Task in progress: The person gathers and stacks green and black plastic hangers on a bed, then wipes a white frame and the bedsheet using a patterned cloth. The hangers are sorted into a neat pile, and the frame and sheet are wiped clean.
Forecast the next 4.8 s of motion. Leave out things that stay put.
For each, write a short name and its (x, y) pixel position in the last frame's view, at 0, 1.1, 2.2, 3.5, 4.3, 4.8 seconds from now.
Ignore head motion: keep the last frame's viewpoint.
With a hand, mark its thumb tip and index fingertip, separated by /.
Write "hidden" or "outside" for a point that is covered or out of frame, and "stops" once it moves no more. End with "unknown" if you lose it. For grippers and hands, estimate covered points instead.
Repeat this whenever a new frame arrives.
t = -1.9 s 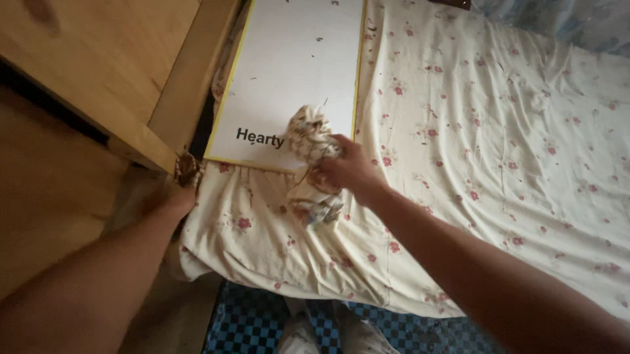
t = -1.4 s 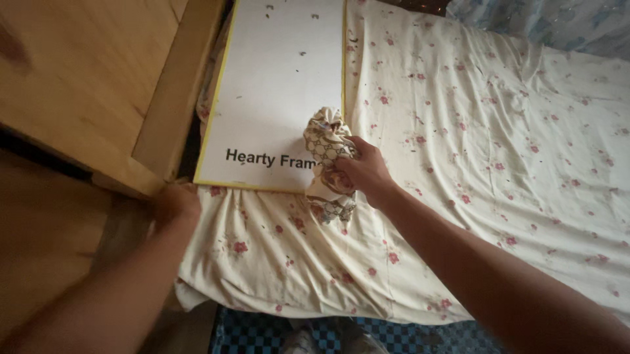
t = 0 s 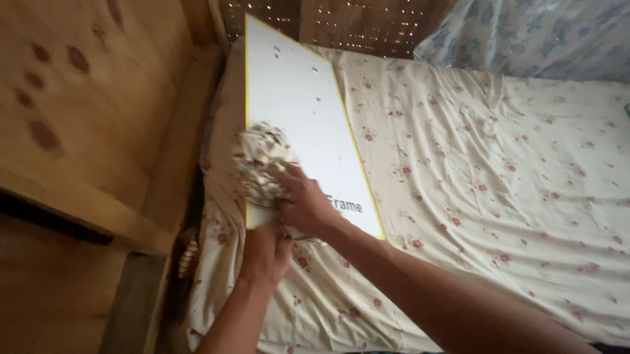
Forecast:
white frame with yellow border: (303, 133) (288, 148) stops
patterned cloth: (266, 172) (352, 160) (460, 154) (386, 216) (416, 209) (487, 238)
left hand: (280, 217)/(279, 215) (240, 261)/(242, 242) (357, 158)/(344, 147) (358, 149)/(357, 139) (371, 186)/(366, 178) (445, 219)/(440, 213)
right hand: (284, 204)/(271, 168) (357, 173)/(360, 146) (456, 148)/(458, 131) (392, 216)/(366, 193) (427, 220)/(418, 196) (498, 240)/(486, 218)

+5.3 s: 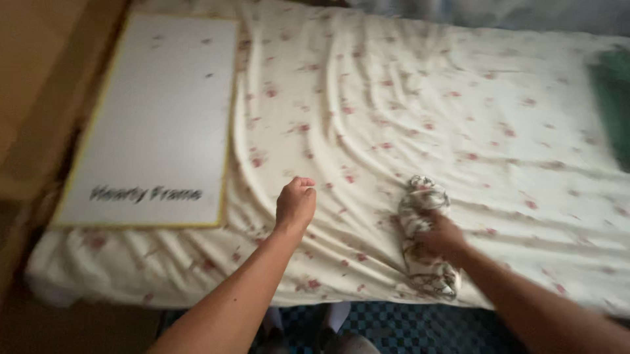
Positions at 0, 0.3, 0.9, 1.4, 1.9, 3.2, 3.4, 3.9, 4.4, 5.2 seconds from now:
white frame with yellow border: (162, 108) (162, 108) (162, 108) (162, 108) (162, 108) (162, 108) (169, 112) (157, 101) (145, 61) (171, 113)
patterned cloth: (425, 236) (303, 285) (238, 246) (235, 225) (274, 217) (206, 234) (198, 255) (203, 170) (75, 106) (114, 95)
left hand: (309, 193)/(312, 184) (283, 193)/(284, 187) (208, 257)/(207, 271) (182, 272)/(179, 277) (175, 262)/(175, 274) (169, 268)/(171, 269) (149, 229)/(158, 233) (144, 198)/(143, 194) (158, 152)/(155, 144) (67, 208)/(87, 180)
right hand: (412, 237)/(413, 215) (305, 257)/(298, 226) (255, 250)/(247, 221) (228, 258)/(231, 224) (260, 227)/(265, 208) (212, 262)/(206, 234) (196, 244)/(196, 217) (201, 170)/(208, 143) (108, 119)/(85, 75) (147, 130)/(124, 92)

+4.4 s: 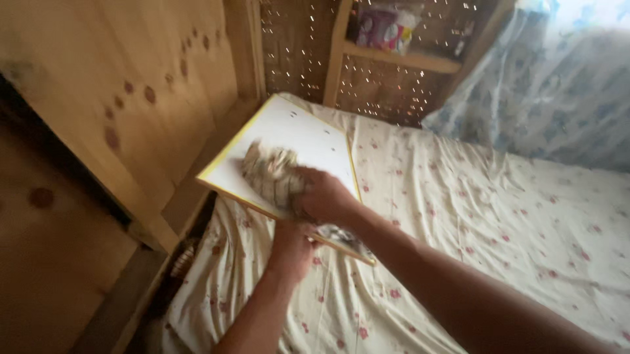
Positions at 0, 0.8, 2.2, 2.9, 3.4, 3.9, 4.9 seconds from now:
white frame with yellow border: (298, 157) (317, 196) (306, 225) (297, 215) (297, 221) (304, 224) (304, 198)
patterned cloth: (281, 182) (296, 180) (382, 223) (327, 203) (293, 205) (340, 201) (410, 250)
left hand: (312, 223)/(313, 217) (249, 254)/(260, 235) (196, 234)/(206, 235) (181, 198)/(189, 208) (175, 208)/(188, 218) (177, 220)/(184, 228) (200, 197)/(206, 203)
right hand: (301, 194)/(293, 164) (309, 206)/(301, 177) (367, 219)/(370, 203) (316, 195)/(315, 177) (292, 205)/(288, 182) (336, 202)/(333, 187) (394, 223)/(401, 217)

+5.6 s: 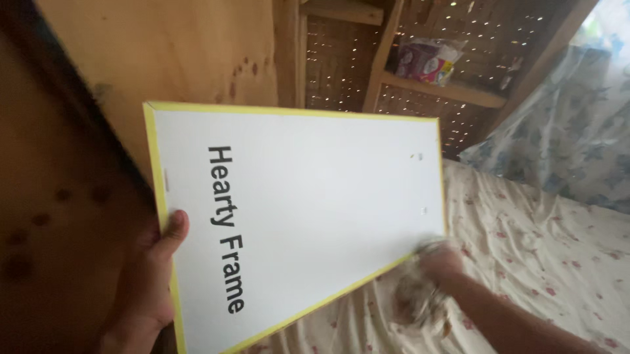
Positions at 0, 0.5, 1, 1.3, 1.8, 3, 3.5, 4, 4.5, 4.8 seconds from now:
white frame with yellow border: (320, 202) (322, 204) (385, 182) (464, 206) (591, 304) outside outside stops
patterned cloth: (421, 290) (391, 314) (391, 314) (391, 314) (391, 314) (391, 314) (391, 314) (414, 347) (462, 298) (411, 291)
left hand: (181, 219)/(198, 213) (197, 246)/(211, 233) (319, 241)/(313, 222) (407, 260)/(430, 251) (552, 318)/(562, 329) outside (560, 327)/(551, 313) (397, 271)/(397, 266) (320, 256)/(312, 252) (311, 251)/(289, 244)
right hand: (425, 261)/(424, 244) (417, 256)/(413, 258) (446, 257)/(432, 254) (572, 298)/(553, 295) outside outside (593, 324)/(574, 304) (406, 341)/(416, 296) (463, 295)/(462, 267) (405, 293)/(403, 273)

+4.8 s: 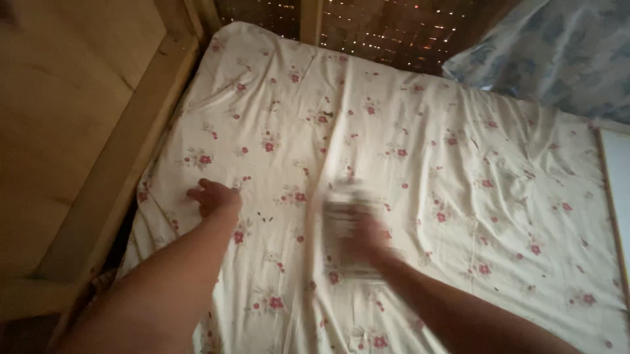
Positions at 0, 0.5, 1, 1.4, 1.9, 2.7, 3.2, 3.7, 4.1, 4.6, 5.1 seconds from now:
patterned cloth: (351, 231) (412, 183) (361, 145) (289, 150) (387, 123) (381, 91) (363, 78) (245, 84) (243, 82) (237, 28) (219, 137)
left hand: (232, 191)/(202, 185) (207, 178)/(196, 184) (169, 160)/(146, 156) (203, 150)/(180, 141) (273, 157)/(259, 123) (276, 157)/(246, 113) (252, 129)/(204, 115) (223, 125)/(203, 102) (207, 142)/(197, 134) (181, 148)/(169, 129) (173, 148)/(162, 139)
right hand: (344, 234)/(345, 210) (405, 181)/(413, 172) (376, 154)/(372, 135) (284, 163)/(290, 134) (359, 98)/(357, 105) (347, 103)/(345, 98) (367, 81)/(368, 77) (250, 114)/(247, 92) (226, 130)/(211, 108) (223, 131)/(212, 115) (214, 157)/(196, 140)

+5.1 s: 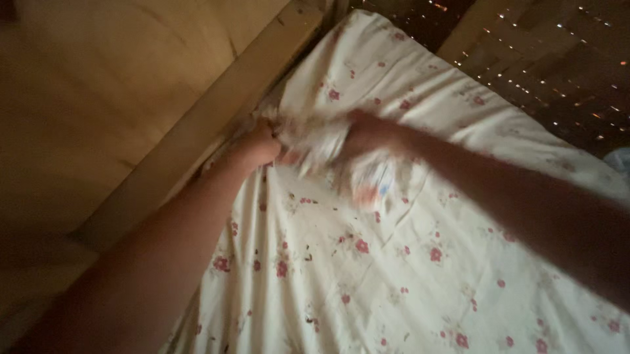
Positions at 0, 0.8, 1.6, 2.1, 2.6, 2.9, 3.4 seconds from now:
patterned cloth: (340, 157) (385, 133) (324, 177) (390, 218) (403, 279) (417, 305) (279, 249)
left hand: (280, 138)/(271, 121) (231, 169)/(217, 165) (214, 204)/(197, 206) (220, 256)/(201, 251) (175, 249)/(166, 230) (144, 285)/(139, 284) (148, 304)/(146, 293)
right hand: (327, 181)/(312, 148) (368, 163)/(364, 130) (318, 202)/(307, 170) (398, 224)/(395, 191) (411, 270)/(409, 250) (417, 284)/(424, 275) (296, 270)/(293, 266)

